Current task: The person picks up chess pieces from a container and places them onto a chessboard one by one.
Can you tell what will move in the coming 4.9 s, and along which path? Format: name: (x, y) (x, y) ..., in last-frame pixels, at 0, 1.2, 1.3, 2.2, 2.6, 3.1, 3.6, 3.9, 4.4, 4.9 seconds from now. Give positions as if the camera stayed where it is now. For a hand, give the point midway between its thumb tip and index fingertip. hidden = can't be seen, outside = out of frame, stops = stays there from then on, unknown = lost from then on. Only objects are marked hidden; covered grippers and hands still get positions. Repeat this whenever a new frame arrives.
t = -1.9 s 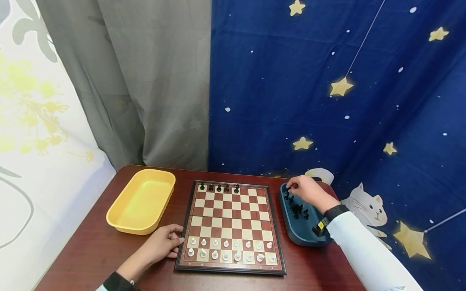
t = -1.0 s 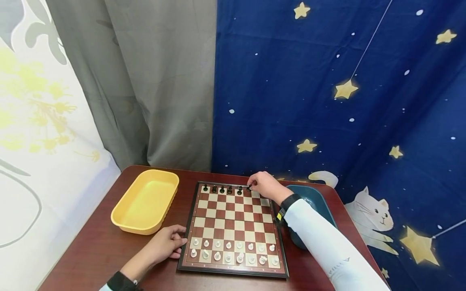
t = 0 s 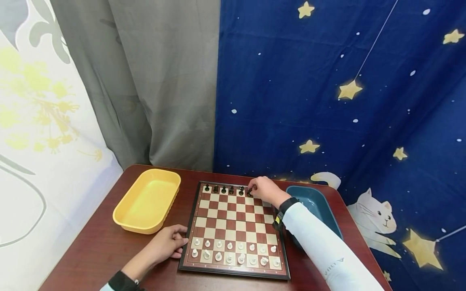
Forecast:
black chess knight: hidden (297, 202) (297, 202) (297, 202) (298, 200) (293, 189) (269, 186) (262, 186) (258, 192) (258, 193)
right hand: (254, 191) (304, 196) (304, 198) (303, 201) (303, 200) (297, 188) (273, 186) (266, 185) (263, 192) (262, 192)

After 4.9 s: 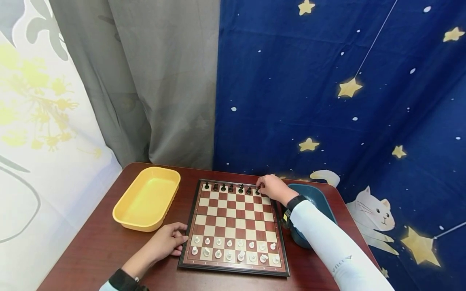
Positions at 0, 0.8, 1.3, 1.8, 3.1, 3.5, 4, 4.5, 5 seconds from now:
black chess rook: (291, 198) (291, 198) (291, 198) (292, 198) (279, 185) (267, 188) (265, 191) stops
right hand: (261, 190) (292, 189) (300, 192) (296, 197) (283, 186) (271, 188) (269, 191) (273, 188) (303, 193)

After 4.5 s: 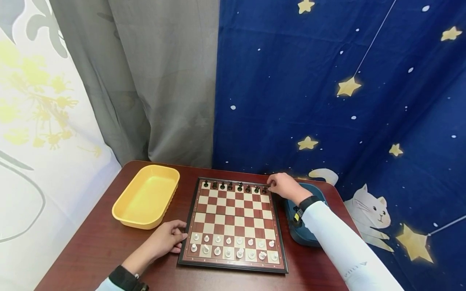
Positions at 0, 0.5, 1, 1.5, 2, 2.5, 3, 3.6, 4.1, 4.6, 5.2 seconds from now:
black chess pawn: hidden hidden hidden (299, 213) (298, 210) (264, 189) (214, 186) (203, 192) stops
right hand: (272, 187) (302, 191) (307, 210) (303, 215) (303, 210) (269, 190) (219, 186) (205, 191) (208, 187) (260, 188) (312, 205)

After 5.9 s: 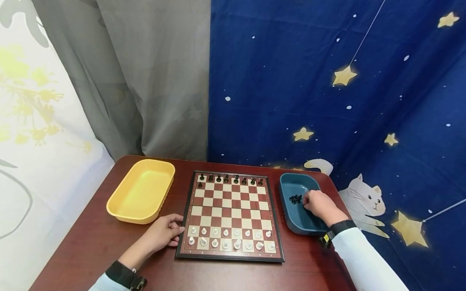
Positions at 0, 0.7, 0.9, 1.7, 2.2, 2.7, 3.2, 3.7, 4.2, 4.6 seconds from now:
black chess pawn: (304, 206) (292, 190) (271, 180) (210, 180) (209, 185) stops
right hand: (309, 206) (295, 189) (276, 182) (215, 180) (211, 184) (220, 182) (278, 186) (309, 196) (308, 201) (307, 200)

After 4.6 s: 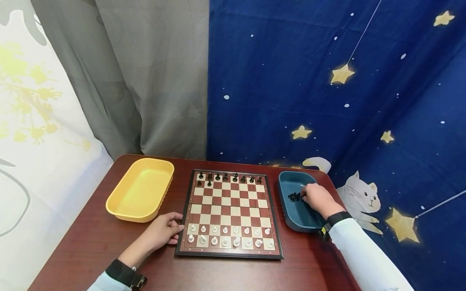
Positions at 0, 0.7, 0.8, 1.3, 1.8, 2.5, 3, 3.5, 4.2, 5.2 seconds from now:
black chess pawn: (302, 196) (268, 178) (258, 177) (222, 179) (218, 184) stops
black chess pawn: hidden hidden hidden hidden hidden hidden hidden (298, 195) (299, 194) (254, 177)
right hand: (305, 197) (272, 180) (262, 178) (226, 178) (220, 183) (227, 181) (278, 180) (305, 190) (303, 194) (258, 179)

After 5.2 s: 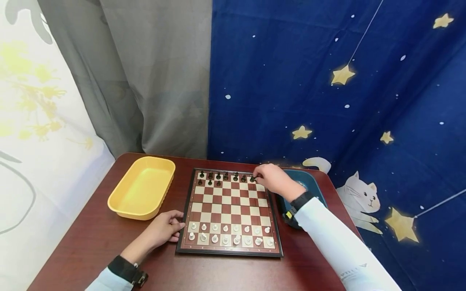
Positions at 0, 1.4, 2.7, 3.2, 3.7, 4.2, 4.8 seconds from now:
black chess pawn: (254, 176) (227, 183) stops
black chess pawn: hidden hidden (296, 191) (296, 192) (286, 180) (244, 175) (235, 183)
right hand: (258, 179) (231, 181) (300, 194) (301, 196) (288, 181) (249, 176) (238, 183)

